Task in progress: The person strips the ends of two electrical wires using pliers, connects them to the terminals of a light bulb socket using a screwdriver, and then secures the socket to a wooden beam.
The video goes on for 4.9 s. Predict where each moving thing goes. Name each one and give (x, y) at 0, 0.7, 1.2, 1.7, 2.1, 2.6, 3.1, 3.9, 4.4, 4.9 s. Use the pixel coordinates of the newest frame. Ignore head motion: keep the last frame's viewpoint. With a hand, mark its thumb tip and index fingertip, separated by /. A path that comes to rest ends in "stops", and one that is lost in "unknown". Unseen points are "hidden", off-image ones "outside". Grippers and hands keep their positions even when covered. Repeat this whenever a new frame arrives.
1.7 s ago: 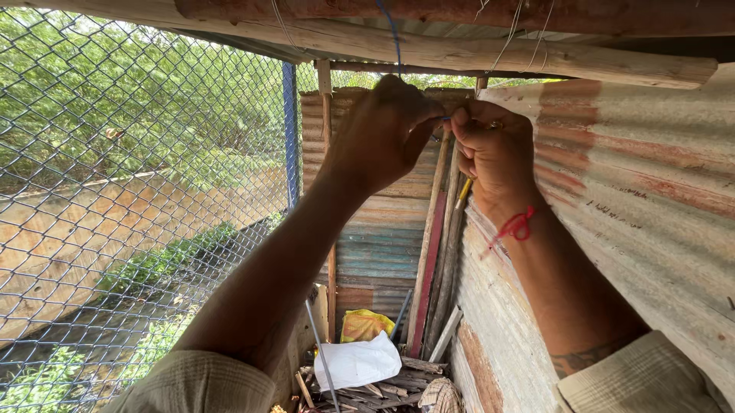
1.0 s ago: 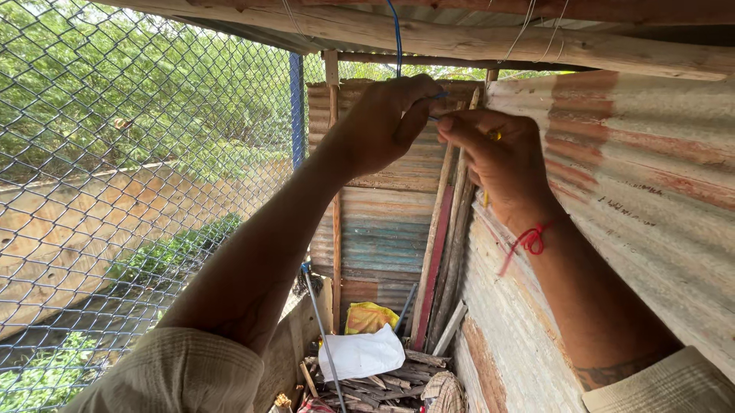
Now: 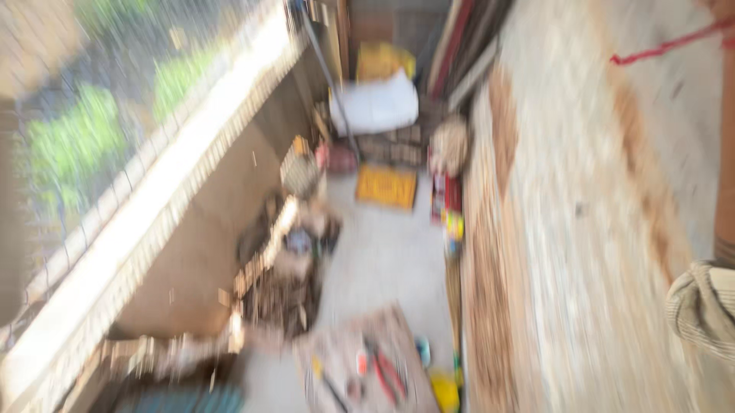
orange and white bulb socket: (362, 363) (362, 363) (385, 284) (435, 113) outside outside outside outside outside outside
left hand: (386, 277)/(384, 264) outside/(327, 409) (380, 284)/(378, 279) outside unknown
right hand: (466, 36)/(467, 39) (367, 395)/(366, 387) (361, 395)/(359, 384) unknown

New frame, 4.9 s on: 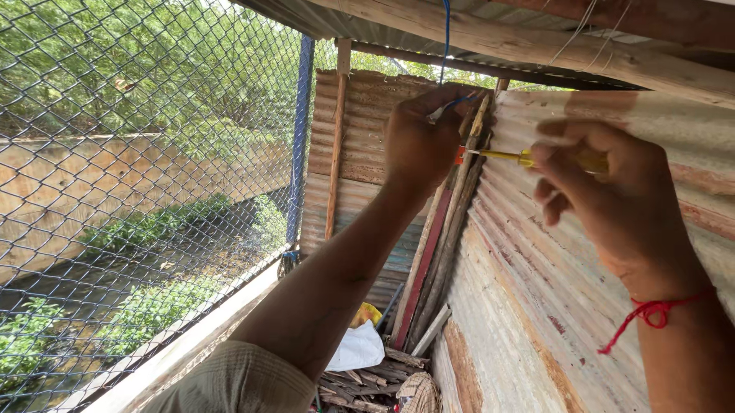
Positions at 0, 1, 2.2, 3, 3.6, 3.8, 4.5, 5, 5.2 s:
yellow tester screwdriver: (540, 159) (550, 175) (571, 116) (553, 121) (550, 120) (556, 121) (528, 178) (582, 124) (564, 123)
orange and white bulb socket: (455, 155) (463, 149) (525, 92) (510, 97) (501, 100) (500, 102) (478, 112) (467, 107) (464, 106)
white socket cap: (439, 112) (446, 109) (461, 90) (467, 90) (456, 97) (461, 94) (453, 84) (440, 79) (439, 77)
blue electrical wire: (446, 52) (453, 45) (461, 28) (460, 24) (454, 27) (463, 28) (455, 20) (442, 15) (437, 16)
left hand: (464, 102)/(474, 92) (474, 96)/(474, 87) (492, 82)/(494, 71) (481, 89)/(488, 77) (483, 92)/(487, 89) (484, 87)/(489, 76) (473, 93)/(465, 67) (463, 89)/(455, 65) (462, 86)/(453, 61)
right hand: (542, 164)/(541, 154) (517, 188)/(520, 165) (531, 103)/(536, 66) (506, 109)/(513, 72) (493, 116)/(502, 73) (494, 119)/(503, 74) (498, 199)/(507, 179) (551, 136)/(569, 110) (536, 130)/(550, 113)

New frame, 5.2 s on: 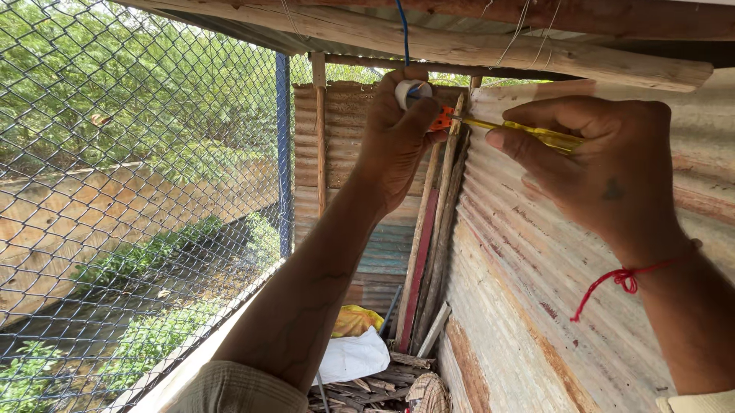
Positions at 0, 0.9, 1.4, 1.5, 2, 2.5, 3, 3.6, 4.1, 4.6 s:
yellow tester screwdriver: (524, 131) (516, 137) (498, 144) (504, 139) (497, 143) (485, 147) (483, 155) (478, 136) (473, 149) (469, 150)
orange and white bulb socket: (438, 119) (443, 127) (440, 132) (438, 133) (437, 133) hidden hidden (418, 126) (411, 135) (411, 136)
white socket cap: (412, 94) (415, 102) (416, 108) (412, 104) (414, 106) (411, 108) (407, 114) (402, 95) (400, 106) (402, 106)
blue electrical wire: (405, 39) (412, 43) (412, 43) (410, 40) (411, 41) (415, 29) (414, 35) (409, 24) (408, 32) (410, 31)
left hand: (433, 101)/(424, 78) (443, 115)/(431, 91) (441, 121)/(430, 96) (439, 122)/(428, 95) (436, 122)/(427, 96) (431, 125)/(424, 100) (425, 130)/(421, 107) (420, 113)/(415, 89) (411, 113)/(413, 95) (416, 108)/(415, 96)
right hand: (499, 139)/(511, 122) (488, 149)/(517, 132) (483, 152)/(511, 138) (485, 146)/(508, 141) (477, 148)/(500, 134) (468, 160)/(483, 143) (463, 154)/(475, 153) (461, 150)/(473, 131) (459, 161)/(468, 139) (459, 166)/(471, 147)

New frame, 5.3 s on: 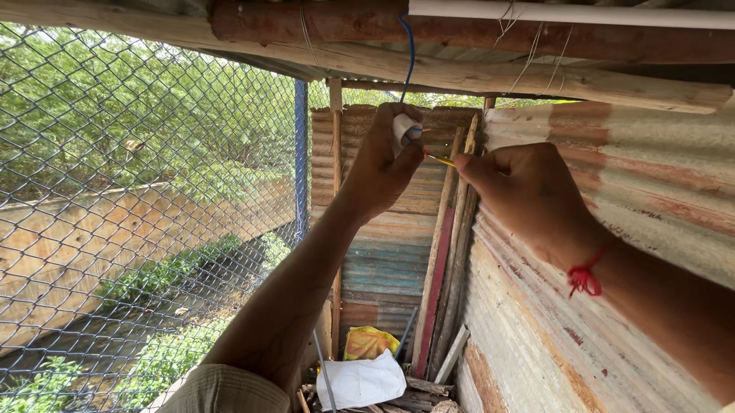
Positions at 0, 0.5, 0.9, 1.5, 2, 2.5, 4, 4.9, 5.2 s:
yellow tester screwdriver: (466, 166) (466, 166) (478, 168) (457, 99) (482, 121) (466, 153) (447, 151) stops
orange and white bulb socket: (420, 155) (420, 157) (419, 158) (418, 160) (396, 146) (401, 167) (409, 174) stops
white socket cap: (407, 130) (415, 126) (415, 130) (412, 127) (425, 135) (409, 138) (396, 141) stops
blue electrical wire: (411, 64) (415, 63) (415, 62) (414, 63) (433, 78) (426, 79) (409, 73) stops
left hand: (418, 144)/(419, 122) (426, 144)/(424, 122) (427, 150)/(422, 126) (419, 132)/(423, 117) (401, 138)/(396, 102) (396, 151)/(402, 140) (406, 168)/(412, 166) stops
right hand: (463, 169)/(481, 191) (464, 169)/(469, 182) (468, 171)/(477, 178) (429, 135)/(436, 124) (442, 153)/(456, 153) (427, 158)/(439, 159) (412, 156)/(416, 164) stops

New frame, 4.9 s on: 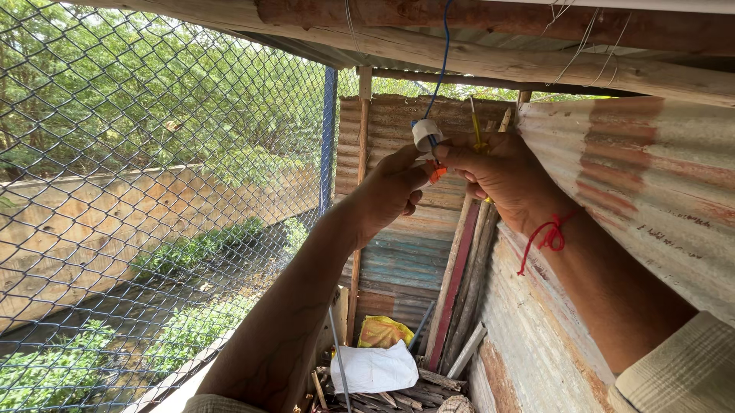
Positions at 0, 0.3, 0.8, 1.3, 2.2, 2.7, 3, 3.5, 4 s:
yellow tester screwdriver: (480, 149) (477, 147) (473, 148) (462, 153) (474, 146) (493, 156) (489, 165) (492, 160) (497, 162)
white socket cap: (426, 134) (424, 133) (426, 133) (420, 138) (411, 140) (409, 137) (408, 138) (412, 135) (416, 137)
left hand: (431, 164)/(440, 162) (432, 163)/(440, 158) (422, 161)/(431, 156) (417, 163)/(425, 148) (428, 137)/(429, 156) stops
right hand: (443, 152)/(441, 157) (440, 152)/(439, 155) (437, 155)/(437, 163) (429, 160)/(431, 169) (438, 169)/(448, 172) (485, 166)/(489, 158) (475, 173)/(484, 160) (480, 168)/(491, 157) (484, 171)/(493, 161)

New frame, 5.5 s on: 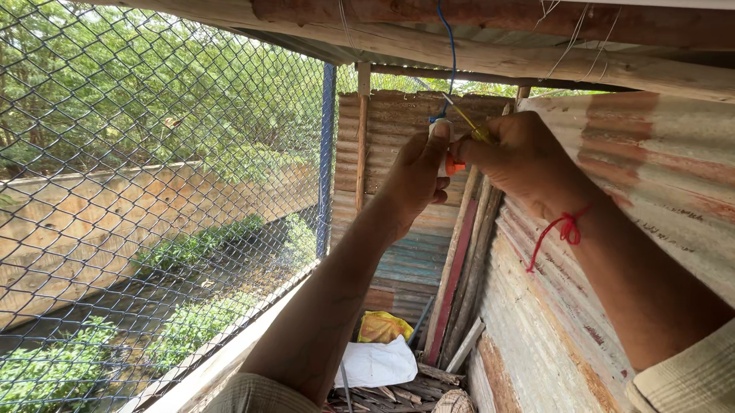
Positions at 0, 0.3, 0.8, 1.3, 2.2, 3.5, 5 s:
yellow tester screwdriver: (479, 134) (484, 136) (486, 138) (474, 143) (470, 138) (445, 124) (488, 142)
orange and white bulb socket: (449, 165) (454, 164) (452, 164) (444, 168) (438, 176) (419, 168) (467, 176)
white socket cap: (440, 131) (444, 131) (448, 130) (442, 134) (439, 141) (421, 144) (449, 141)
blue electrical wire: (454, 63) (450, 62) (454, 63) (445, 70) (444, 80) (434, 77) (449, 82)
left hand: (442, 121)/(453, 153) (455, 143)/(463, 157) (447, 141)/(453, 153) (438, 140)/(448, 161) (433, 147)/(444, 167) (389, 136)/(417, 174) (465, 187)/(484, 159)
right hand: (458, 150)/(464, 162) (454, 151)/(457, 160) (455, 150)/(453, 158) (453, 153)/(445, 155) (450, 164)/(472, 175) (420, 146)/(443, 152) (479, 149)/(481, 164)

